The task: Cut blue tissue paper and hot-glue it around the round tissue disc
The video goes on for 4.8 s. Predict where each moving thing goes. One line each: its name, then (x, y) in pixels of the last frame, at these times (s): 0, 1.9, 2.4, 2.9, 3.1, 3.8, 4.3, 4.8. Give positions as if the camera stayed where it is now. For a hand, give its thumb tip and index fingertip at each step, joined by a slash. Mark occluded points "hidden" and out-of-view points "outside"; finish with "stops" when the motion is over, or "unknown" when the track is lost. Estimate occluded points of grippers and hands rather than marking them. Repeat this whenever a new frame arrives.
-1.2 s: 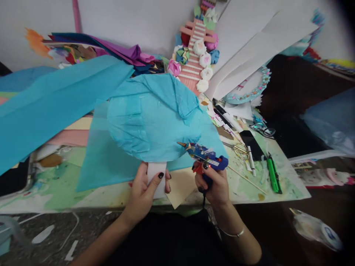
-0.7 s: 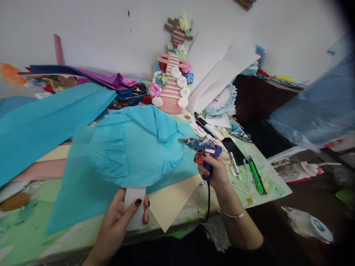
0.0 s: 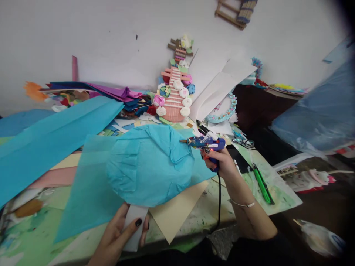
round blue tissue disc with white handle: (149, 166) (152, 140) (184, 133) (167, 148) (165, 152) (162, 146) (168, 155) (167, 159)
blue hot glue gun: (207, 144) (280, 185) stops
rectangular blue tissue sheet: (103, 192) (103, 192) (103, 192) (103, 192) (122, 176) (131, 175) (133, 174) (131, 177)
left hand: (143, 215)/(142, 204) (170, 199)/(156, 194) (189, 186)/(188, 182) (171, 211)/(169, 194) (168, 221)/(173, 206) (151, 128)/(152, 126) (158, 133)/(157, 134) (158, 134)/(157, 134)
right hand: (206, 151)/(206, 153) (203, 198)/(190, 182) (176, 176)/(169, 178) (171, 175)/(179, 179) (171, 178)/(180, 183) (168, 172)/(176, 179) (169, 180)/(176, 186) (169, 183)/(180, 178)

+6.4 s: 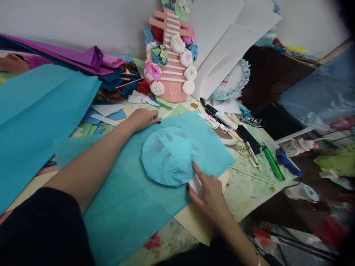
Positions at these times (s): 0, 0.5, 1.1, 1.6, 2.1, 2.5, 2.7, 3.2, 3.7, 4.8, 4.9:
round blue tissue disc with white handle: (172, 157) (170, 156) (176, 159) (185, 160) (182, 163) (182, 163) (182, 163) (182, 163) (182, 163) (197, 163) (191, 161)
rectangular blue tissue sheet: (136, 181) (138, 182) (138, 182) (138, 182) (138, 182) (138, 182) (138, 182) (143, 160) (162, 162) (189, 172) (181, 168)
left hand: (159, 122)/(154, 119) (157, 113)/(155, 112) unknown
right hand: (192, 186)/(192, 163) (191, 187)/(192, 164) (188, 196)/(196, 165) (212, 156)/(205, 145) (175, 146)/(172, 132) (178, 143)/(174, 130) (223, 128)/(218, 117) (181, 245)/(171, 220) (157, 235)/(154, 229) (244, 180)/(234, 168) (241, 176)/(231, 167)

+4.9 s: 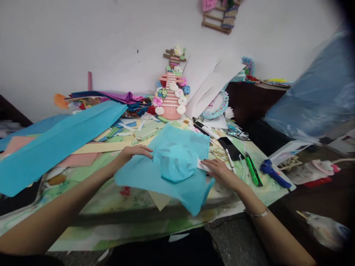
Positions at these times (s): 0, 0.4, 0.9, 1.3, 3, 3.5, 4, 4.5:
round blue tissue disc with white handle: (176, 161) (173, 137) (169, 122) (156, 131) (162, 160) (170, 74) (162, 151) (154, 162)
rectangular blue tissue sheet: (169, 168) (177, 149) (195, 102) (159, 135) (157, 172) (170, 85) (162, 150) (154, 197)
right hand: (210, 172)/(200, 162) (210, 158)/(201, 152) (193, 157)/(188, 158) (186, 178)/(179, 174) (197, 154)/(191, 151) (206, 79)/(203, 69) unknown

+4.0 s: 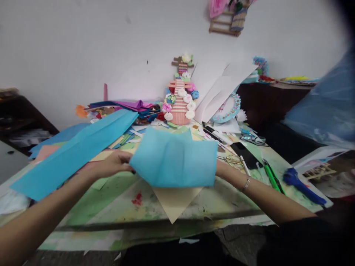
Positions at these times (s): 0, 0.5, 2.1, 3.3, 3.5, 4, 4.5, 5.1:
round blue tissue disc with white handle: (173, 161) (165, 173) (165, 173) (165, 173) (165, 173) hidden hidden hidden
rectangular blue tissue sheet: (173, 160) (166, 211) (166, 213) (161, 210) (163, 191) (165, 163) (167, 161) (169, 160)
left hand: (136, 167)/(134, 168) (132, 216)/(137, 216) (122, 240)/(134, 237) (117, 204)/(124, 204) (122, 188)/(124, 189) (138, 160)/(136, 167) unknown

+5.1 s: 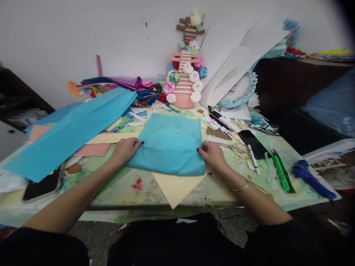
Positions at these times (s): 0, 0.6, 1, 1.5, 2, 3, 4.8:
round blue tissue disc with white handle: hidden hidden hidden (180, 153) (170, 161) (175, 163) (175, 163)
rectangular blue tissue sheet: (171, 146) (168, 144) (168, 144) (171, 148) (169, 166) (161, 164) (161, 164)
left hand: (143, 142)/(136, 148) (178, 159)/(183, 147) (181, 159)/(185, 143) (178, 157)/(186, 148) (168, 153)/(172, 145) (170, 160)/(174, 147) unknown
right hand: (200, 149)/(202, 152) (199, 149)/(201, 150) (204, 148)/(201, 141) (199, 152)/(200, 148) (162, 218)/(159, 187) (310, 188)/(309, 181) (258, 115)/(262, 114)

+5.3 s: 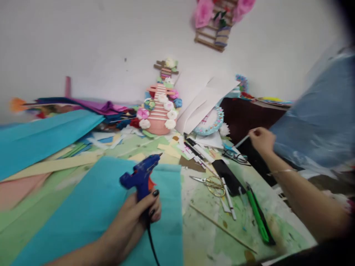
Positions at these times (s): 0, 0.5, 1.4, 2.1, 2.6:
blue hot glue gun: (141, 176) (109, 214) (122, 215) (125, 220) (145, 229)
long translucent glue stick: (244, 140) (244, 157) hidden hidden outside
left hand: (162, 192)/(154, 203) (135, 224)/(136, 228) (132, 239)/(127, 253) (132, 256)/(132, 245) outside/(151, 255)

